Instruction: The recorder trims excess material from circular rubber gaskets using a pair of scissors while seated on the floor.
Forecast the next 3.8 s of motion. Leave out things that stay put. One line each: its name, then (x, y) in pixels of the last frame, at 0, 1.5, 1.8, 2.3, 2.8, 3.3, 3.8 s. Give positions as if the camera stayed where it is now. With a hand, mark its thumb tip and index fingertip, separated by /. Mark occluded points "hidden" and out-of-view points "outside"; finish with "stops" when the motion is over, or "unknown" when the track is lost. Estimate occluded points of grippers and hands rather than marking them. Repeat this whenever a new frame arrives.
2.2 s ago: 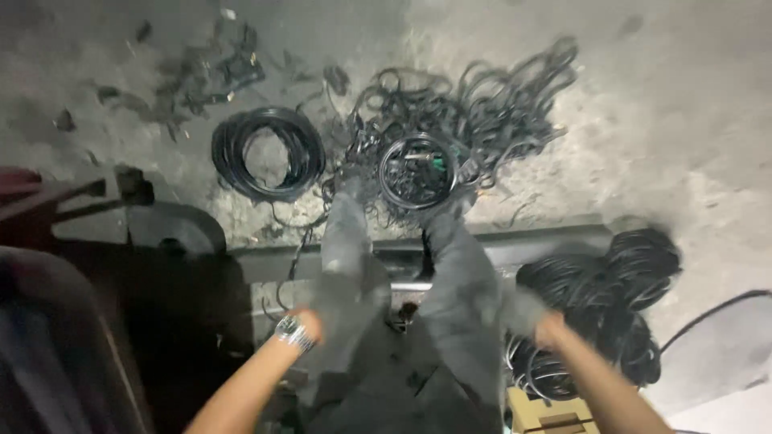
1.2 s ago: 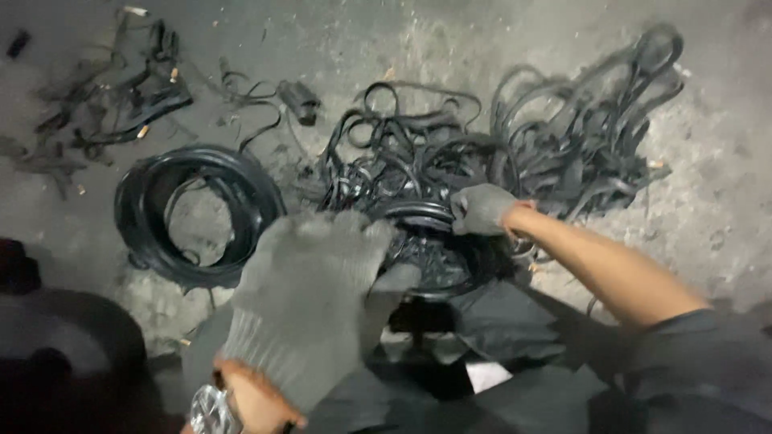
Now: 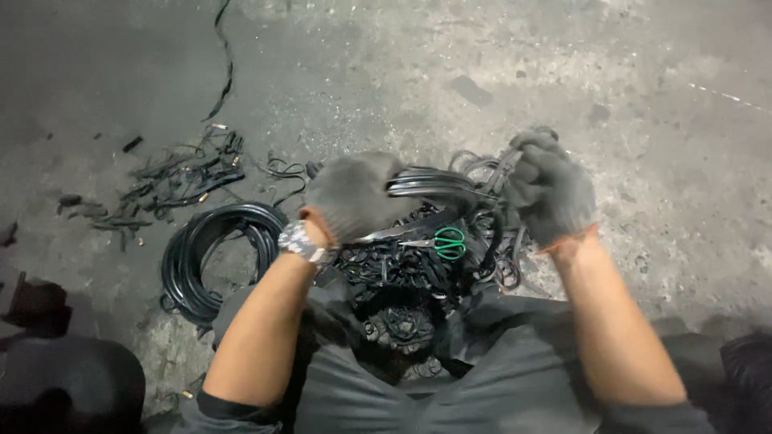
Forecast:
black rubber gasket ring: (432, 205) (377, 191) (376, 198) (430, 246) (383, 188) (461, 194) (502, 183)
left hand: (415, 199)/(399, 186) (351, 199)/(333, 156) (345, 209)/(335, 161) (429, 273)/(413, 244) (357, 199)/(343, 152) (435, 209)/(412, 174) (464, 222)/(456, 185)
right hand: (532, 148)/(522, 140) (477, 210)/(475, 207) (463, 240)/(485, 214) (454, 269)/(463, 256) (546, 202)/(556, 200) (448, 193)/(436, 200) (467, 204)/(467, 204)

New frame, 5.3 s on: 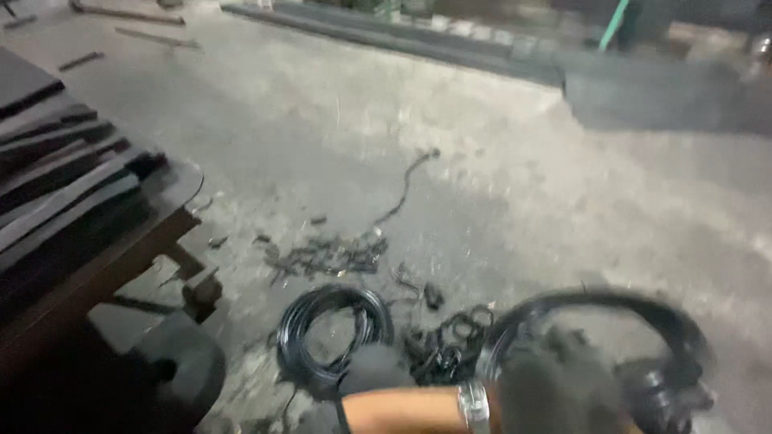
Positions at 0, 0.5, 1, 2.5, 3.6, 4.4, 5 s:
black rubber gasket ring: (597, 356) (525, 314) (604, 428) (549, 393) (591, 350) (577, 368) (554, 357)
left hand: (555, 348)/(550, 335) (498, 298)/(494, 295) (569, 387)/(568, 374) (547, 318)/(539, 331) (605, 397)/(605, 389) (516, 328)/(517, 338) (543, 332)/(541, 350)

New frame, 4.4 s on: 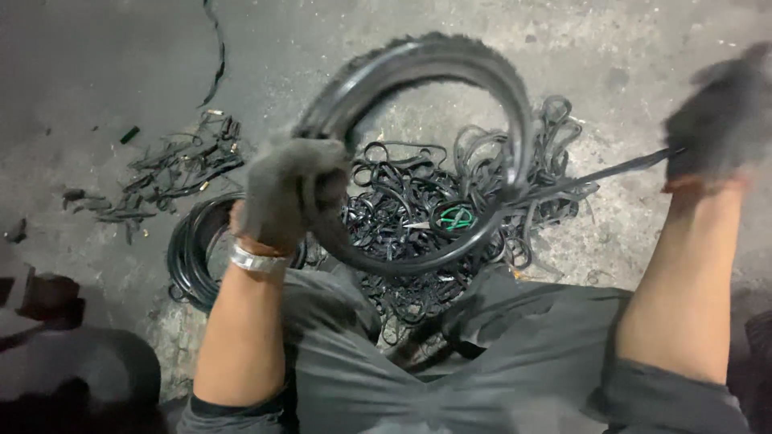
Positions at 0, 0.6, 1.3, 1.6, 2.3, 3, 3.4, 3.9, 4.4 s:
black rubber gasket ring: (413, 154) (382, 156) (402, 234) (395, 149) (365, 151) (420, 173) (396, 155) (354, 132) (362, 152)
thin black rubber strip: hidden (400, 207) (316, 275) (407, 294) (439, 233) (372, 258) (286, 261) (444, 227) (598, 222)
left hand: (324, 144)/(338, 154) (356, 132)/(370, 153) (391, 143)/(416, 171) (334, 92)/(385, 124) (305, 92)/(368, 119) (366, 108)/(425, 146) (395, 135)/(411, 141) (277, 92)/(330, 118) (258, 110)/(304, 138)

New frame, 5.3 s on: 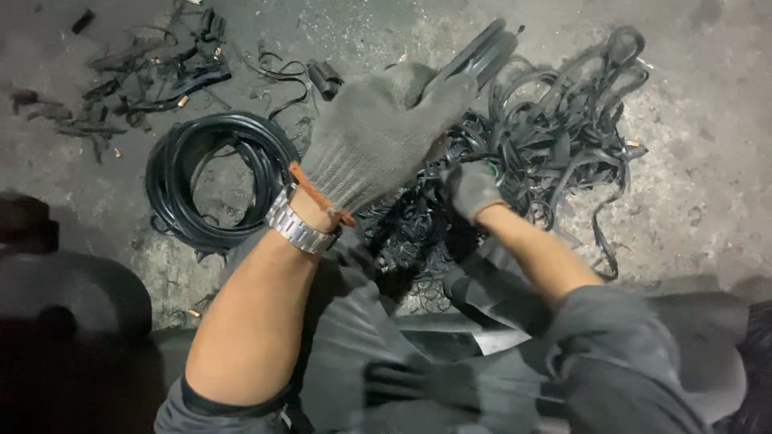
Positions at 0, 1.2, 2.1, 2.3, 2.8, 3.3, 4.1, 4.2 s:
black rubber gasket ring: (458, 84) (488, 168) (478, 153) (473, 164) (458, 135) (405, 172) (366, 169) (359, 174)
green-handled scissors: (485, 172) hidden hidden hidden hidden hidden (350, 229) (354, 235)
left hand: (460, 96)/(440, 104) (523, 136)/(509, 125) (474, 156)/(486, 77) (457, 158)/(487, 97) (412, 90)/(385, 62) (324, 91)/(405, 59) (333, 127)/(416, 111) (333, 131)/(418, 114)
right hand: (453, 186)/(460, 185) (577, 25)/(544, 52) (537, 133)/(559, 108) (542, 166)/(546, 137) (505, 188)/(516, 167) (467, 231)/(469, 210) (445, 247)/(454, 210) (439, 247)/(445, 210)

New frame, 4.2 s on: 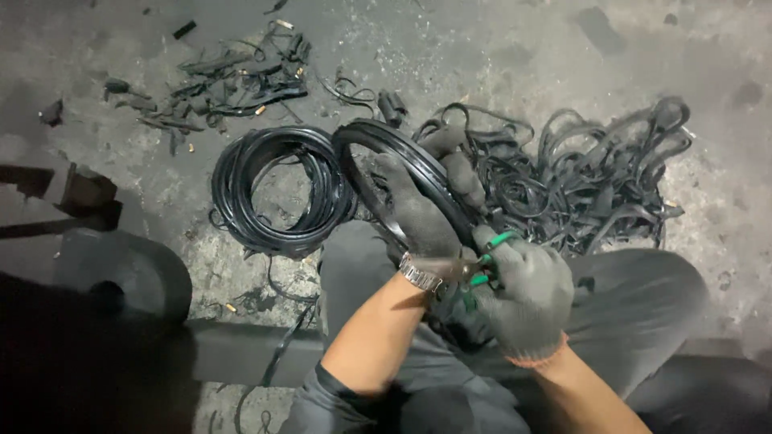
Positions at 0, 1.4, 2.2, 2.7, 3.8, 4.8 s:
black rubber gasket ring: (408, 197) (520, 236) (489, 215) (456, 207) (449, 215) (456, 214)
green-handled scissors: (473, 268) hidden (539, 274) (520, 312) (507, 305) (523, 312)
left hand: (388, 154)/(469, 146) (503, 190)/(550, 255) (468, 176)/(547, 192) (422, 161)/(499, 156) (416, 168)/(484, 154) (429, 163)/(495, 154)
right hand: (472, 271)/(483, 237) outside (503, 291)/(517, 271) (514, 324)/(530, 299) (499, 330)/(531, 302) (515, 336)/(542, 311)

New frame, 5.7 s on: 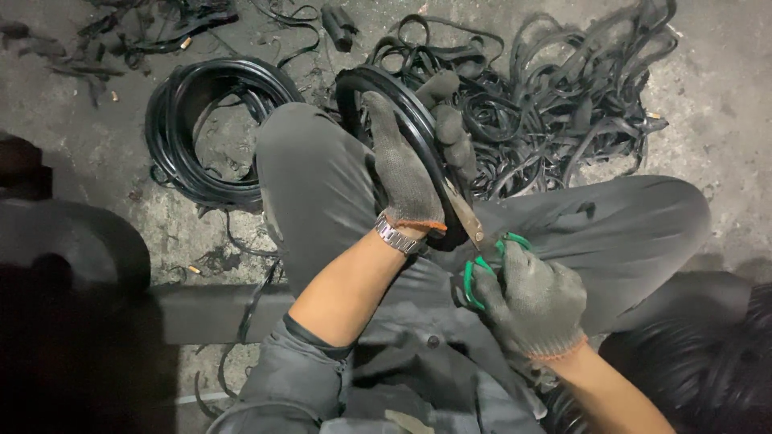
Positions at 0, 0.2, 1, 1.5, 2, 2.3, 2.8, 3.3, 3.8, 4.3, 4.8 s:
black rubber gasket ring: (403, 157) (401, 157) (403, 160) (402, 158) (406, 159) (413, 160) (413, 163) (410, 161) (413, 160) (419, 158) (426, 158)
green-handled scissors: (480, 242) (483, 243) (484, 241) (484, 239) (491, 242) (490, 238) (488, 244) (485, 236) (492, 237) (499, 241) (497, 224)
left hand: (368, 101)/(451, 87) (369, 103)/(452, 89) (373, 108)/(458, 93) (375, 108)/(460, 91) (384, 108)/(466, 97) (400, 112)/(478, 106) (387, 116)/(482, 104) (383, 117)/(477, 95) (394, 116)/(479, 101) (406, 122)/(491, 111) (426, 126)/(502, 118)
right hand: (473, 271)/(503, 241) (478, 273)/(508, 243) (475, 272)/(505, 241) (477, 278)/(492, 250) (483, 271)/(498, 247) (477, 266)/(507, 239) (474, 265)/(508, 237) (474, 269)/(502, 249) (483, 266)/(517, 242) (488, 281)/(502, 258) (486, 255)/(518, 232)

